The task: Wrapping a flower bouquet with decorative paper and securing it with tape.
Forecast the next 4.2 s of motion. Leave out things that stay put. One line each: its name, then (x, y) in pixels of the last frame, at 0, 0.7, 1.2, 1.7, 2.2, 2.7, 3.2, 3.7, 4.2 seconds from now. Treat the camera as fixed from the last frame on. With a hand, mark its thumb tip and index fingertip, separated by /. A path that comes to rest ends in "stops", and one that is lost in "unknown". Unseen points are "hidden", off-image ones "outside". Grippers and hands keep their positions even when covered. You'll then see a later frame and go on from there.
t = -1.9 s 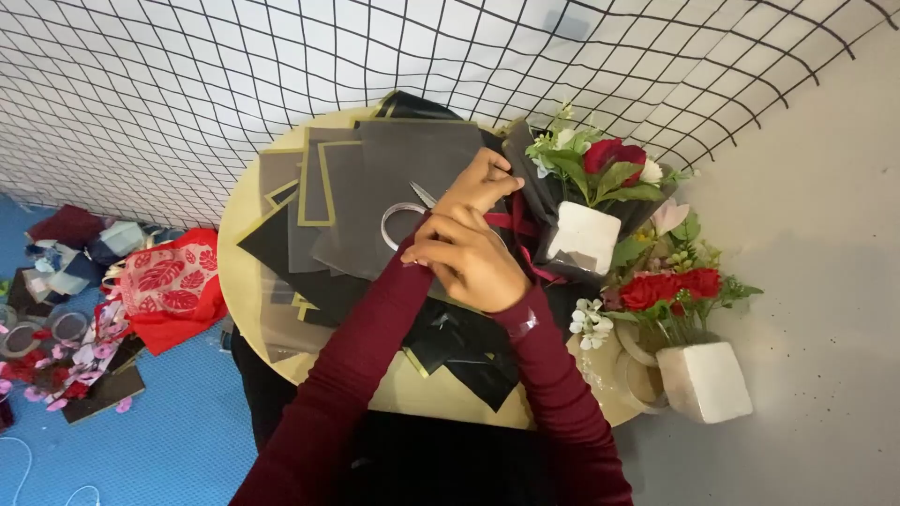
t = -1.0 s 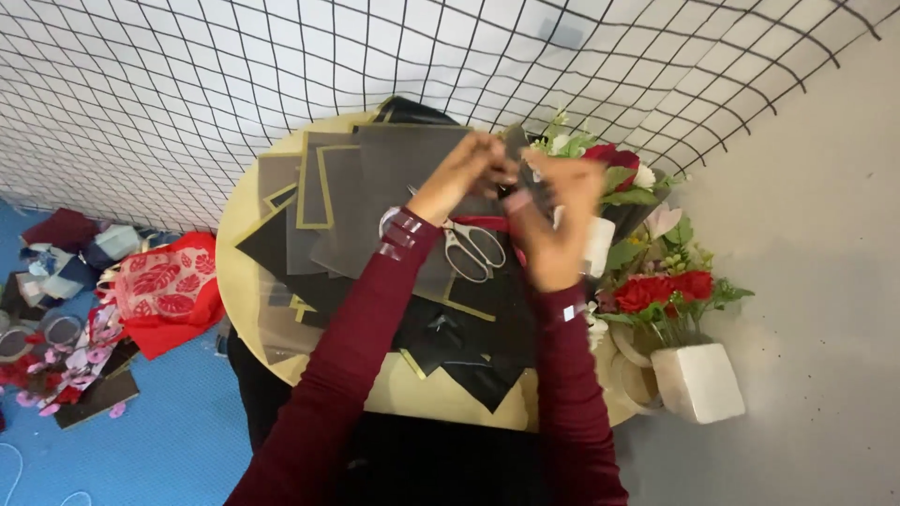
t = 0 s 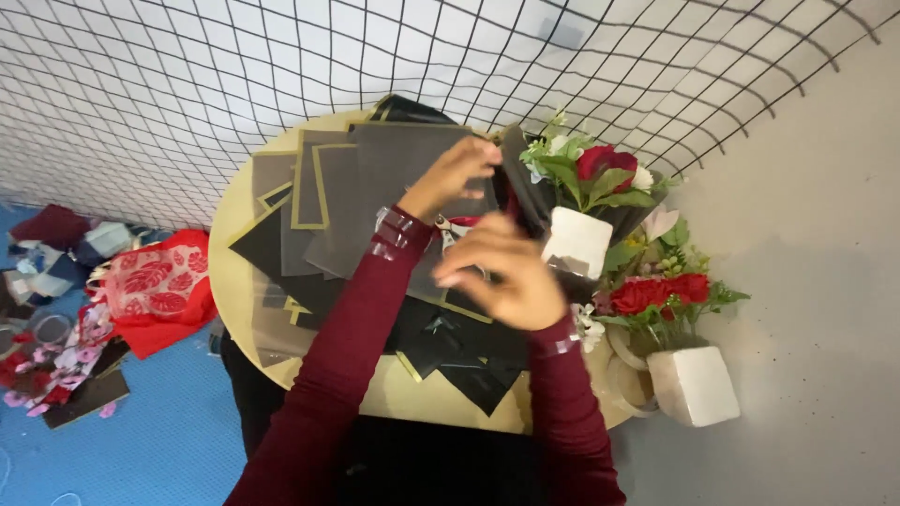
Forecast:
left hand: (491, 146)/(496, 152) (514, 172)/(510, 177) (488, 123)/(507, 125) (502, 130)/(524, 125) (500, 132)/(509, 123) (512, 151)/(516, 138) (506, 151)/(510, 137) (511, 158)/(515, 148) (507, 160)/(511, 148)
right hand: (443, 279)/(438, 282) (393, 263)/(379, 253) (539, 184)/(538, 173) (519, 185)/(519, 182) (512, 213)/(512, 212) (401, 270)/(394, 233) (412, 280)/(423, 232) (395, 269)/(391, 231) (398, 273)/(386, 227)

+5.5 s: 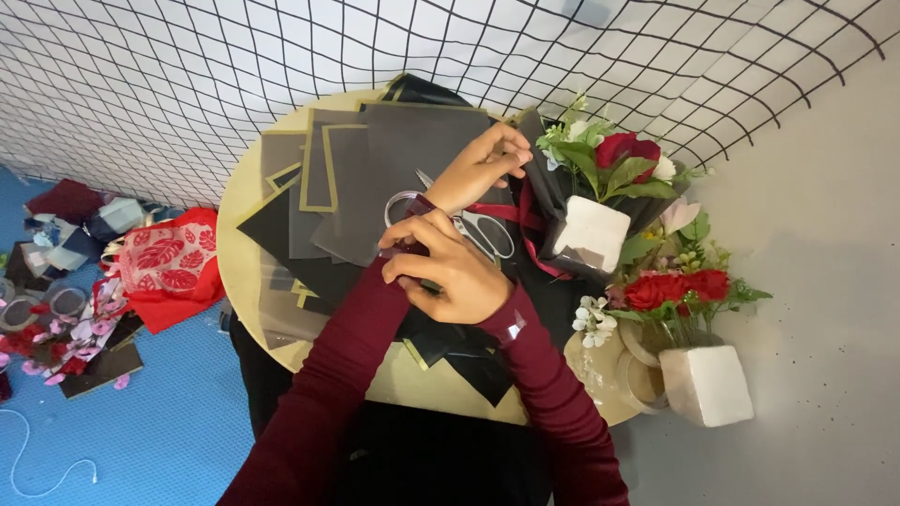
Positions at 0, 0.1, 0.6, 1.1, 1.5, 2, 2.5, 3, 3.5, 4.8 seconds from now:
silver scissors: (468, 221) (468, 221) (468, 221) (468, 221) (462, 230) (474, 233) (546, 235) (560, 236) (552, 233) (521, 227)
roll of clear tape with white core: (408, 214) (408, 214) (408, 214) (408, 214) (418, 228) (425, 201) (494, 221) (511, 235) (508, 236) (495, 232)
left hand: (518, 156)/(526, 148) (518, 156)/(527, 148) (528, 167)/(536, 161) (503, 163)/(507, 157) (424, 194)/(413, 178) (418, 170)/(409, 164) (484, 211)/(483, 187) (505, 240)/(509, 196) (497, 233)/(506, 221) (481, 224)/(482, 228)
right hand: (402, 278)/(385, 281) (401, 278)/(383, 278) (397, 269)/(380, 260) (437, 246)/(429, 203) (479, 246)/(480, 226) (478, 239)/(491, 217) (506, 233)/(529, 204) (468, 268)/(520, 224) (481, 243)/(532, 222) (473, 250)/(521, 218)

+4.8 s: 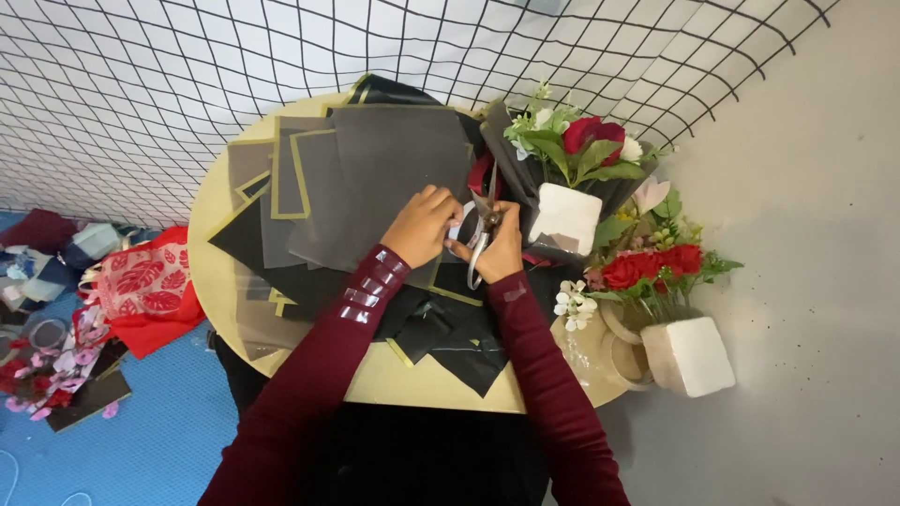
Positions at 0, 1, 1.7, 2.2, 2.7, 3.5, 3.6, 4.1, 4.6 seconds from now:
silver scissors: (487, 218) (524, 232) (551, 191) (576, 166) (618, 168) (581, 162) (582, 167) (607, 156) (587, 214)
roll of clear tape with white core: (463, 225) (458, 253) (459, 272) (465, 264) (467, 275) (468, 271) (466, 264) (478, 228) (478, 223)
left hand: (454, 219)/(456, 223) (470, 221)/(484, 206) (472, 247)/(480, 231) (480, 247)/(479, 238) (484, 267)/(487, 254) (498, 176)/(499, 165) (497, 166)/(496, 167) (504, 151)/(514, 160) (482, 133)/(506, 151)
right hand: (448, 245)/(493, 210) (469, 225)/(507, 220) (485, 191)/(531, 181) (506, 170)/(552, 158) (534, 155)/(588, 150) (495, 159)/(543, 156) (499, 159)/(542, 158) (568, 179)/(579, 138) (550, 243)/(561, 209)

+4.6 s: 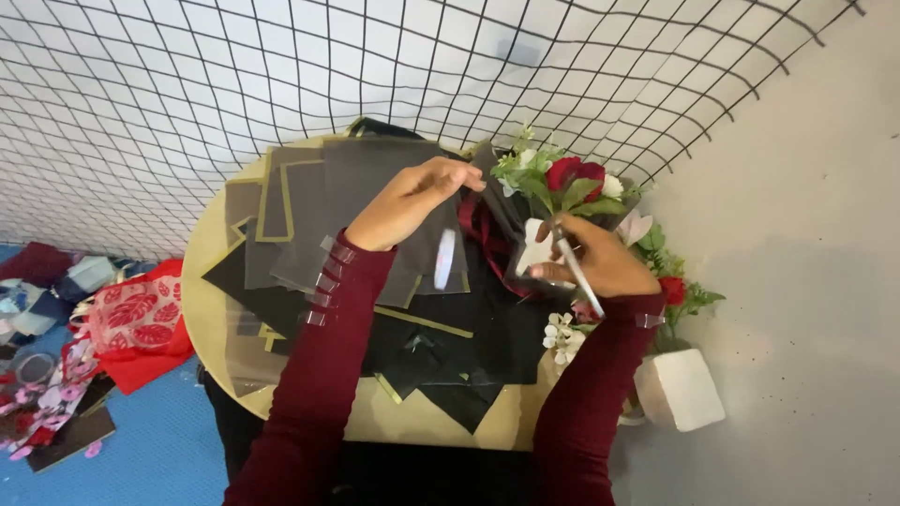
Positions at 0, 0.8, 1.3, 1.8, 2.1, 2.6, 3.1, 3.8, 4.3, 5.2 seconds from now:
silver scissors: (565, 246) (525, 251) (520, 256) (520, 247) (530, 241) (512, 251) (511, 253) (518, 252) (497, 255) (532, 241)
roll of clear tape with white core: (446, 259) (434, 273) (440, 273) (446, 281) (441, 276) (438, 260) (435, 272) (428, 266) (431, 269) (441, 253)
left hand: (459, 172)/(484, 188) (474, 200)/(481, 215) (480, 212)/(489, 220) (470, 231)/(493, 156) (469, 232)/(483, 160) (464, 188)/(462, 145) (476, 225)/(475, 146) (453, 196)/(439, 105) (461, 207)/(468, 131) (461, 211)/(441, 97)
right hand: (530, 274)/(541, 241) (524, 295)/(523, 250) (518, 298)/(515, 261) (520, 292)/(524, 258) (513, 300)/(530, 239) (508, 308)/(517, 258) (504, 300)/(508, 260) (514, 313)/(517, 254) (497, 309)/(503, 259) (526, 302)/(535, 255)

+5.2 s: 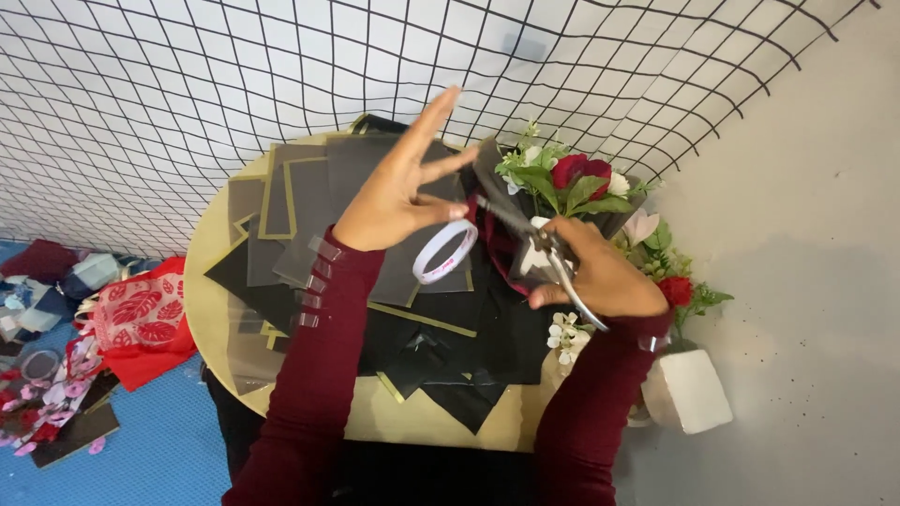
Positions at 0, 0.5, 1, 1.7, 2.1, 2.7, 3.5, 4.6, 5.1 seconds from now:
silver scissors: (537, 239) (505, 252) (458, 245) (424, 255) stops
roll of clear tape with white core: (444, 252) (440, 260) (397, 256) stops
left hand: (465, 208)/(445, 91) (467, 210)/(467, 108) (434, 149)/(442, 88) (440, 146)/(392, 66) (442, 139)/(411, 73) (381, 122)/(363, 63) (389, 123)/(391, 69) (416, 147)/(458, 84) (370, 121)/(387, 58)
right hand: (531, 301)/(539, 254) (503, 295)/(507, 261) (453, 272)/(462, 255) (490, 198)/(478, 192) (485, 205)/(484, 206) (403, 271)/(411, 267) (413, 255)/(441, 250) (457, 239)/(463, 243) (378, 273)/(387, 278)

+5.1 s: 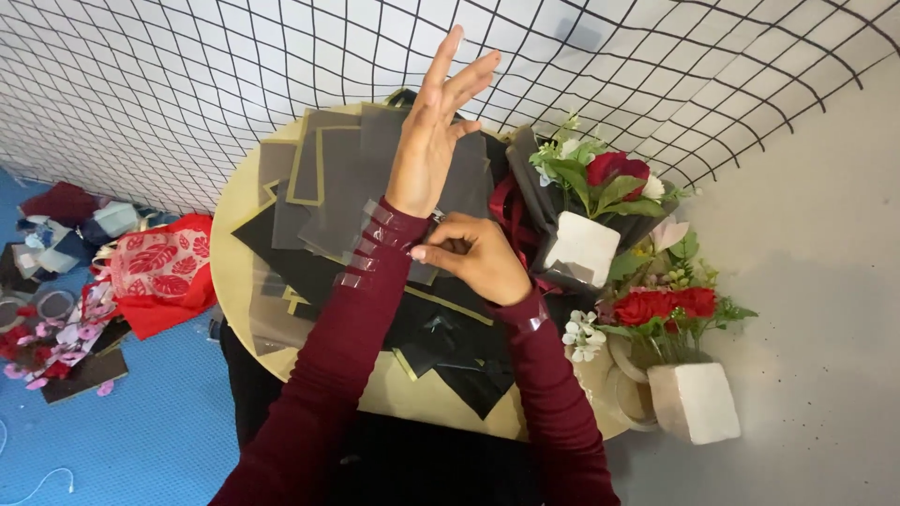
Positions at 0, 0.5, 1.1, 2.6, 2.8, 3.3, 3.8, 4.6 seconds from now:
left hand: (433, 95)/(453, 31) (440, 97)/(463, 39) (488, 112)/(540, 106) (473, 113)/(496, 93) (476, 112)/(501, 95) (481, 109)/(531, 128) (503, 112)/(533, 123) (474, 108)/(515, 112)
right hand: (413, 252)/(421, 258) (412, 246)/(456, 266) (543, 172)/(546, 162) (399, 259)/(406, 240) (402, 264)/(423, 235) (540, 175)/(544, 170) (536, 179)/(536, 180) (396, 280)/(418, 292)

